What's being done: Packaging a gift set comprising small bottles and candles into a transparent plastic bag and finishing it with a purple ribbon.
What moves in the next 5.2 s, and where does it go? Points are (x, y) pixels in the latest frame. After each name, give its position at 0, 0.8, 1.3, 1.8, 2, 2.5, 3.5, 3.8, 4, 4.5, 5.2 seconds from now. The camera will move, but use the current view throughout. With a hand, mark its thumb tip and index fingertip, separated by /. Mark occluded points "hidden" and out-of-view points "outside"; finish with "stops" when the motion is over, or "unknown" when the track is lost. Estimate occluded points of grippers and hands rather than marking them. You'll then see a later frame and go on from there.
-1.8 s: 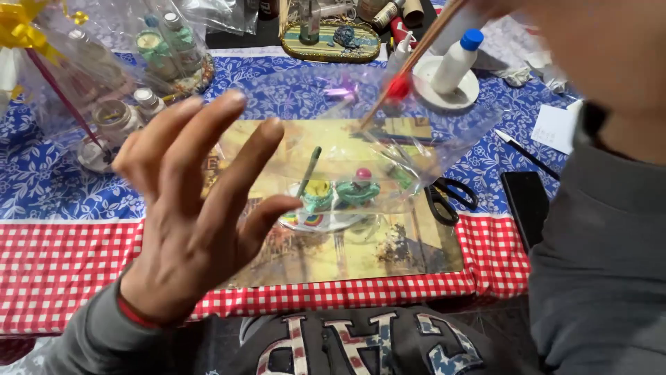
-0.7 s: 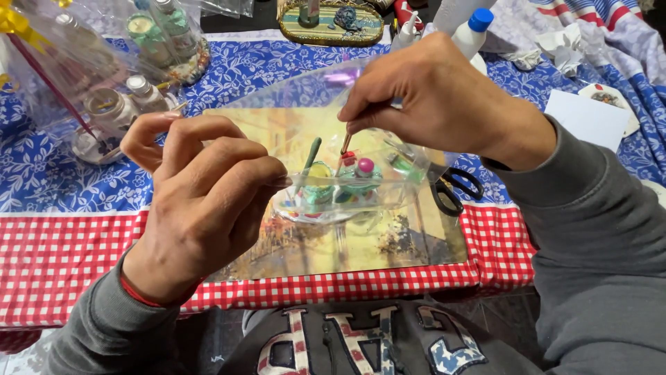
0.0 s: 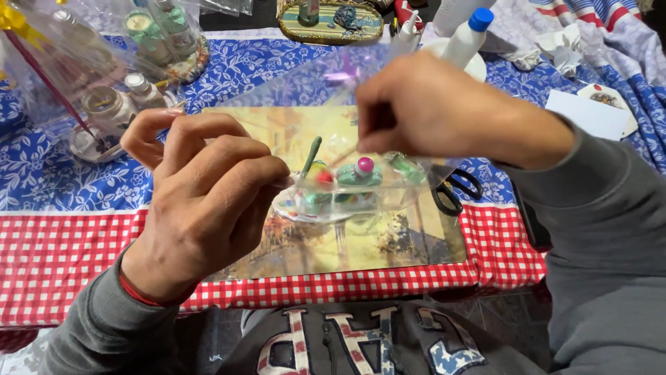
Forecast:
transparent plastic bag: (341, 151) (358, 165) (370, 176) (364, 182) (363, 182) (364, 186) (363, 184) (363, 186) (363, 186) (354, 181) (332, 166)
wooden sticks with red rose: (327, 174) (323, 197) (328, 197) (333, 197) (335, 197) hidden hidden hidden hidden hidden (326, 213)
left hand: (286, 170)/(281, 171) (300, 176)/(298, 174) (319, 196)/(323, 191) (308, 203)/(321, 192) (310, 206)/(322, 196) (309, 219)/(330, 207) (307, 212)/(317, 200) (302, 212)/(317, 202) (304, 211)/(319, 201) (298, 200)/(309, 191) (242, 151)/(225, 156)
right hand: (366, 143)/(369, 131) (365, 187)/(362, 184) (355, 195)/(358, 184) (351, 207)/(360, 200) (349, 205)/(358, 202) (346, 202)/(356, 202) (350, 211)/(363, 205) (347, 220)/(352, 218) (345, 218)/(350, 216) (345, 207)/(356, 203) (458, 189)/(421, 162)

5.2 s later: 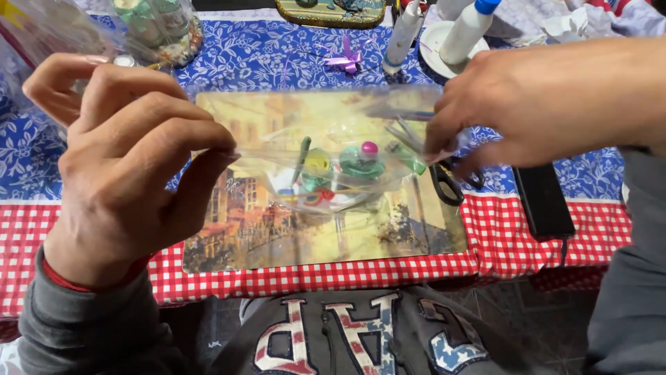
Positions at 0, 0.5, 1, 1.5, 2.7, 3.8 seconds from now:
transparent plastic bag: (333, 156) (314, 131) (335, 125) (325, 117) (324, 128) (318, 133)
bunch of blue and purple incense sticks: (404, 115) (404, 115) (404, 115) (405, 110) hidden (306, 128)
left hand: (238, 140)/(220, 145) (217, 145)/(196, 126) (257, 150)/(235, 136) (232, 40)/(200, 20) (253, 19)/(239, 14) (279, 10)/(264, 4)
right hand: (463, 180)/(425, 152) (454, 92)/(435, 83) (497, 39)/(490, 24) (424, 100)/(416, 87) unknown

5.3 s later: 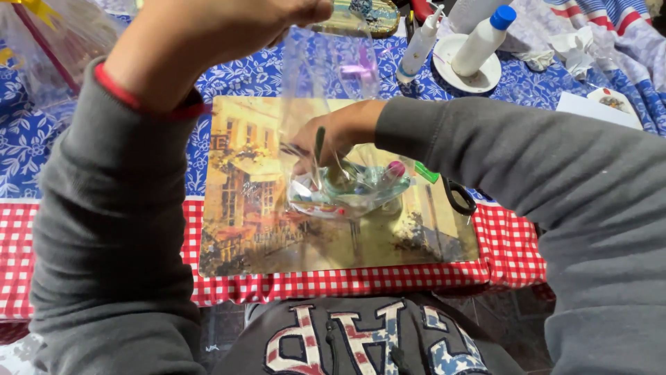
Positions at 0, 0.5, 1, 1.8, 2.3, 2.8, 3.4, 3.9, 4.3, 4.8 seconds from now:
transparent plastic bag: (333, 130) (340, 149) (333, 140) (362, 129) (358, 122) (334, 129) (304, 134) (346, 117) (352, 116) (342, 113)
bunch of blue and purple incense sticks: (302, 152) (296, 164) (290, 165) (321, 174) (328, 159) (328, 160) (320, 152) (322, 155) stops
left hand: (322, 6)/(300, 8) (374, 55)/(361, 45) (353, 36)/(339, 26) (262, 124)/(278, 94) (227, 81)/(219, 66) (253, 84)/(242, 68) (276, 176)/(267, 150) (289, 180)/(287, 174) (285, 181)/(290, 174) (280, 184)/(289, 178)
right hand: (301, 176)/(319, 162) (303, 178)/(319, 169) (298, 174)/(296, 166) (507, 110)/(495, 88) (526, 63)/(527, 65) (363, 145)/(353, 72) (304, 118)/(330, 105) (467, 117)/(471, 94) (403, 180)/(391, 163) (392, 155)/(390, 153)

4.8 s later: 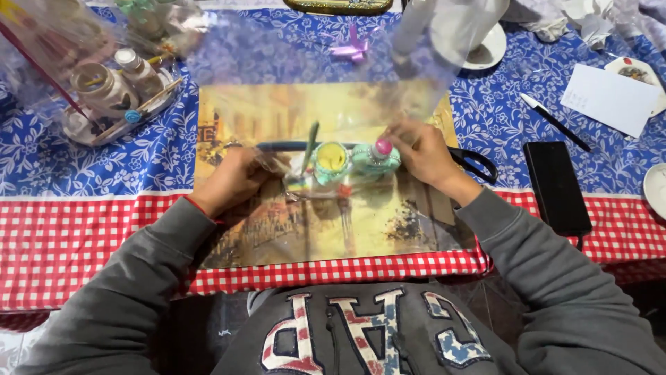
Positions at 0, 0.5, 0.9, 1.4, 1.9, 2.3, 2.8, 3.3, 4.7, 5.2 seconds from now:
transparent plastic bag: (333, 99) (323, 90) (321, 90) (318, 90) (320, 89) (330, 92) (324, 89) (321, 89) (343, 124) (344, 119)
left hand: (274, 175)/(284, 168) (278, 162)/(283, 151) (275, 155)/(282, 142) (278, 159)/(279, 141) (277, 156)/(282, 144) (253, 166)/(269, 125) (248, 140)/(259, 130) (255, 155)/(263, 137) (348, 121)/(325, 96) (358, 41)/(315, 45)
right hand: (388, 140)/(385, 138) (392, 147)/(388, 136) (315, 224)/(295, 212) (281, 214)/(286, 208) (290, 230)/(285, 219) (426, 115)/(433, 89) (408, 130)/(405, 126) (390, 170)/(379, 131) (370, 99)/(370, 79) (336, 131)/(332, 58)

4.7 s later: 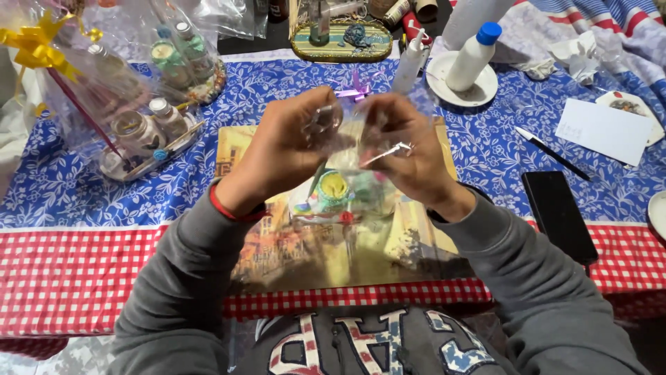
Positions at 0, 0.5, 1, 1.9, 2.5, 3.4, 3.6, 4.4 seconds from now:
transparent plastic bag: (349, 151) (348, 147) (344, 141) (331, 149) stops
bunch of blue and purple incense sticks: hidden hidden (315, 170) (315, 170) (315, 170) (316, 175) (318, 170) (325, 158)
left hand: (353, 149)/(333, 128) (359, 84)/(323, 88) (338, 120)/(297, 64) (270, 94)/(249, 86) (271, 102)/(265, 101) (278, 121)/(256, 104) (277, 119)/(254, 107) (270, 115)/(243, 106)
right hand: (371, 129)/(371, 113) (340, 156)/(337, 98) (345, 106)/(352, 91) (336, 99)/(343, 67) (373, 112)/(335, 102) (313, 161)/(288, 169) (314, 168)/(288, 184) (317, 157)/(285, 154)

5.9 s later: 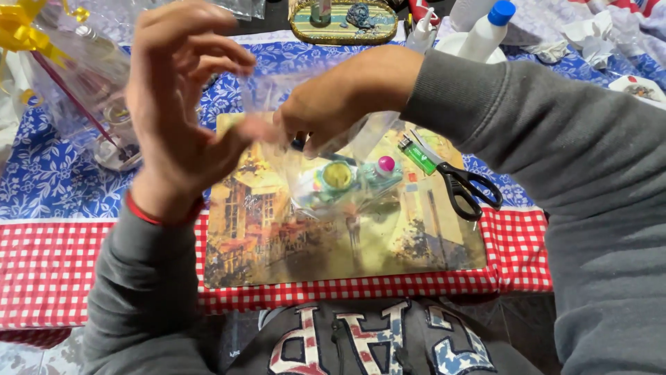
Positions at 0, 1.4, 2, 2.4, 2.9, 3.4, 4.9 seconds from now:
transparent plastic bag: (333, 146) (351, 122) (362, 124) (372, 141) (373, 141) (371, 154) (371, 167)
bunch of blue and purple incense sticks: (302, 141) (334, 150) (338, 148) (352, 161) (364, 160) (366, 163) (365, 170)
left hand: (277, 127)/(234, 60) (308, 116)/(314, 109) (335, 107)/(321, 103) (351, 111)/(341, 109) (369, 86)/(379, 70) (388, 123)/(384, 37) (404, 164)/(421, 152)
right hand: (311, 158)/(294, 150) (463, 150)/(417, 47) (443, 48)/(451, 45) (407, 165)/(377, 74) (384, 110)/(364, 88) (361, 125)/(348, 112) (375, 121)/(389, 108)

